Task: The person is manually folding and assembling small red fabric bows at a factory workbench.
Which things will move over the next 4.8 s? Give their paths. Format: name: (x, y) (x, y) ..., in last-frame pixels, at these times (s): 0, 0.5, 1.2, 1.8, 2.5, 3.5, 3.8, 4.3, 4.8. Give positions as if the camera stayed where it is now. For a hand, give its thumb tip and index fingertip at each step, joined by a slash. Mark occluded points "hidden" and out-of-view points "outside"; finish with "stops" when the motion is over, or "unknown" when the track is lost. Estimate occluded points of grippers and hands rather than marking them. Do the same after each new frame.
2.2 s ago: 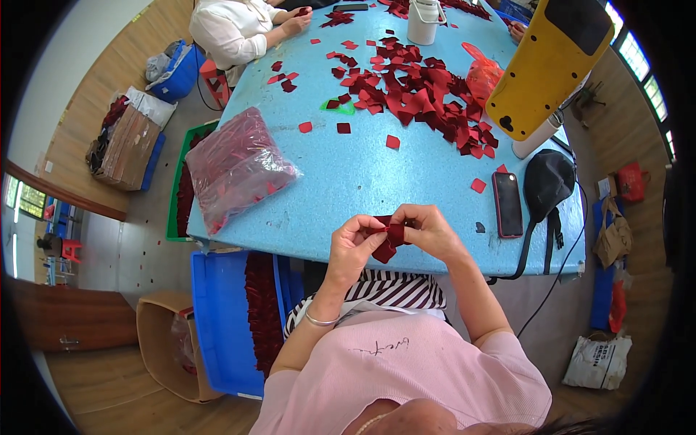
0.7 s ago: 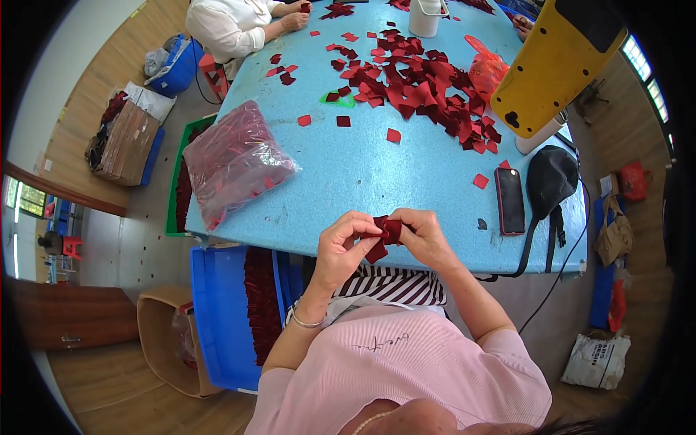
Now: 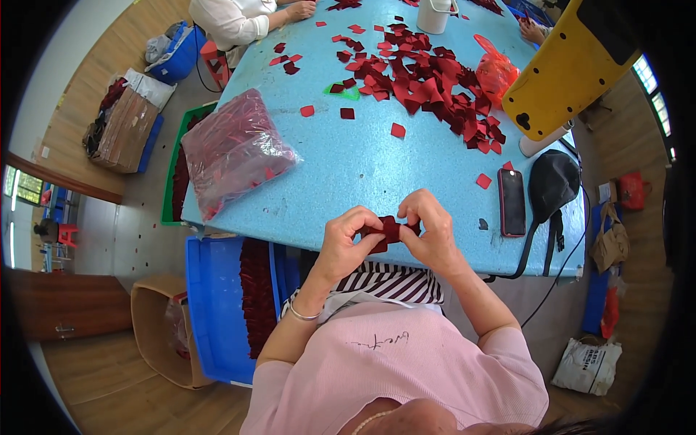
dark red velvet bow: (386, 232) (378, 227) (383, 221) (377, 222) (383, 221) (383, 220) (382, 216) (384, 210) (390, 206)
left hand: (380, 235)/(380, 229) (374, 230)/(374, 226) (379, 222)/(377, 216) (374, 228)/(371, 207) (376, 220)/(378, 215) (377, 212)/(390, 205) (377, 210)/(388, 199) (378, 208)/(385, 200) (387, 202)/(389, 196)
right hand: (406, 227)/(416, 221) (389, 228)/(393, 224) (396, 219)/(394, 213) (388, 224)/(388, 217) (393, 224)/(391, 217) (399, 211)/(396, 210) (398, 210)/(399, 207) (400, 201)/(398, 197) (403, 200)/(401, 197)

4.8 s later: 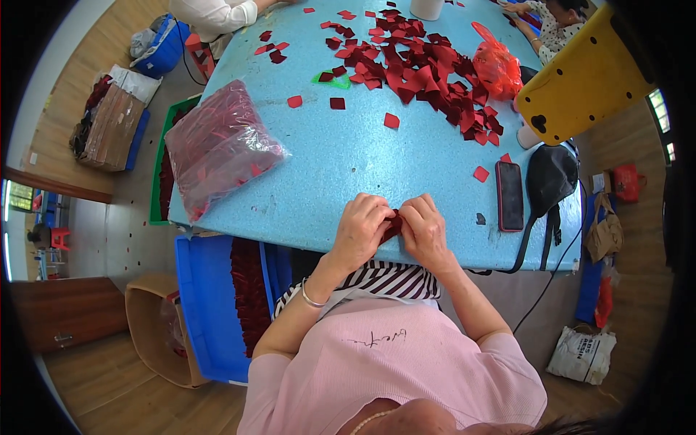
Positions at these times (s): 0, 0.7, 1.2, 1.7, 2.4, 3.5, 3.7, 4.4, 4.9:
dark red velvet bow: (393, 225) (403, 221) (409, 226) (415, 235) (411, 237) (410, 243) (410, 246) (405, 244) (404, 239)
left hand: (388, 221)/(392, 216) (400, 222)/(399, 212) (406, 228)/(408, 220) (409, 237)/(412, 232) (405, 239)/(408, 236) (401, 254)/(392, 238) (407, 261)/(397, 248) (399, 246)/(394, 237) (403, 246)/(397, 233)
right hand: (406, 218)/(405, 215) (416, 216)/(414, 211) (420, 221)/(421, 221) (422, 232)/(424, 233) (417, 226)/(421, 228) (429, 228)/(428, 227) (429, 229)/(427, 228) (422, 226)/(419, 224) (418, 225)/(415, 221)

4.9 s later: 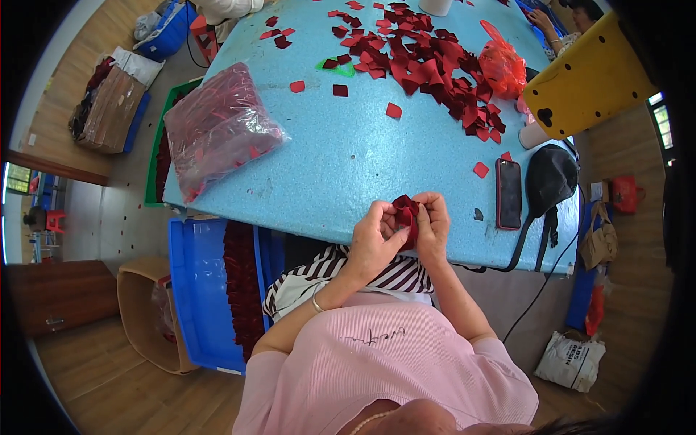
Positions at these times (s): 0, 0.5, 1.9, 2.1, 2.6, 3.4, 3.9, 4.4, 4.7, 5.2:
dark red velvet bow: (406, 220) (403, 219) (411, 214) (413, 215) (408, 214) (397, 189) (380, 191) (383, 199) (381, 205) (388, 209)
left hand: (404, 226)/(398, 212) (399, 220)/(395, 212) (403, 213)/(403, 209) (404, 216)/(403, 210) (401, 211)/(412, 197) (392, 197)/(388, 186) (377, 200)/(367, 188) (367, 204)/(364, 196) (371, 217)/(369, 202) (375, 221)/(378, 205)
right hand: (420, 206)/(418, 202) (418, 208)/(417, 205) (427, 194)/(426, 196) (425, 194)/(428, 199) (421, 189)/(423, 198) (397, 217)/(395, 219) (440, 183)/(444, 169) (395, 191)/(394, 188) (400, 190)/(399, 190) (413, 190)/(408, 191)

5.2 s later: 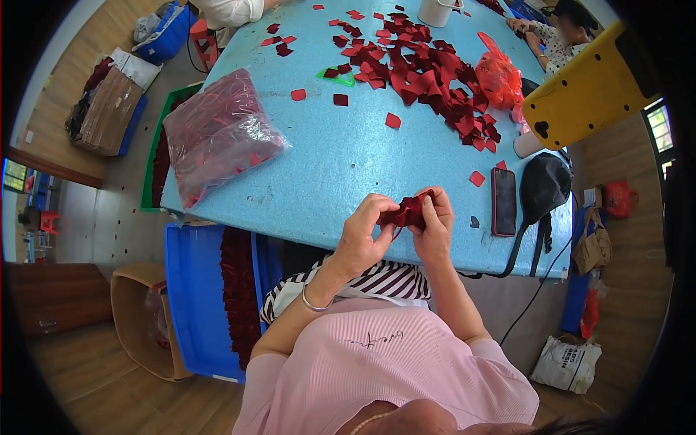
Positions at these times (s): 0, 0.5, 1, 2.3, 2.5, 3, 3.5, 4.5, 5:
dark red velvet bow: (403, 214) (409, 220) (404, 222) (415, 219) (419, 223) (410, 225) (412, 226) (410, 214) (407, 215)
left hand: (392, 225)/(397, 210) (395, 224)/(396, 210) (389, 232)/(397, 215) (404, 210)/(399, 205) (409, 227)/(413, 202) (400, 235)/(411, 210) (413, 231)/(413, 217) (401, 214)/(397, 208) (398, 212)/(391, 207)
right hand: (426, 197)/(421, 197) (427, 202)/(424, 204) (425, 203)/(420, 204) (435, 215)/(439, 207) (433, 212)/(438, 210) (429, 209)/(428, 215) (432, 207)/(430, 218) (401, 240)/(403, 244) (412, 241)/(415, 241)

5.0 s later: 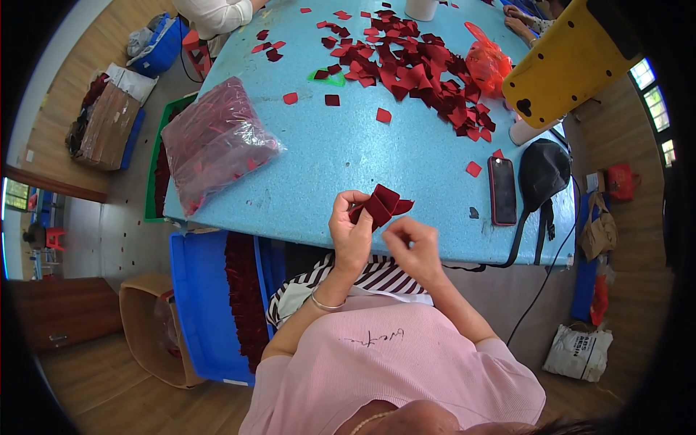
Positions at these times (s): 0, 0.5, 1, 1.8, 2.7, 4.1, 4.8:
left hand: (372, 203)/(365, 199) (370, 206)/(366, 202) (369, 200)/(367, 197) (370, 205)/(369, 202) (369, 210)/(365, 202) (368, 223)/(368, 210) (359, 212)/(358, 210)
right hand: (390, 231)/(393, 231) (403, 217)/(400, 209) (395, 214)/(396, 205) (404, 207)/(398, 201) (391, 213)/(383, 193) (398, 210)/(389, 199) (397, 209)/(388, 198)

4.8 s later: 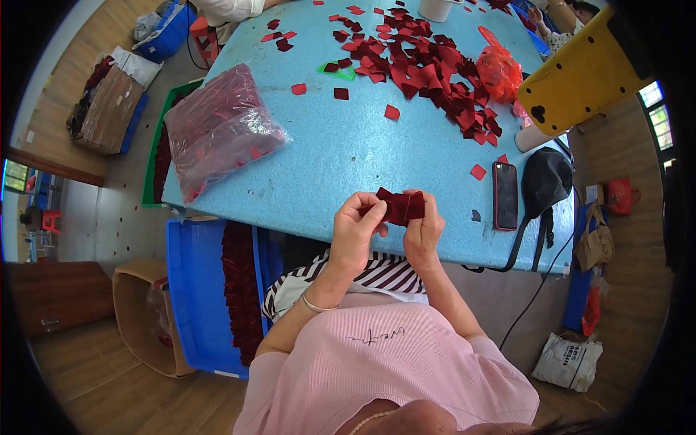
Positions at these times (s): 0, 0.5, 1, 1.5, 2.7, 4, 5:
dark red velvet bow: (400, 208) (396, 209) (397, 201) (398, 203) (393, 202) (327, 239) (333, 244)
left hand: (380, 206)/(379, 204) (378, 204)/(382, 201) (377, 190)/(383, 188) (383, 191)/(387, 193) (362, 204)/(364, 208) (321, 266)/(311, 266) (317, 264)/(310, 242)
right hand: (417, 205)/(409, 193) (414, 206)/(408, 193) (416, 201)/(405, 188) (417, 202)/(407, 191) (419, 201)/(411, 194) (344, 233)/(333, 231) (348, 231)/(340, 229)

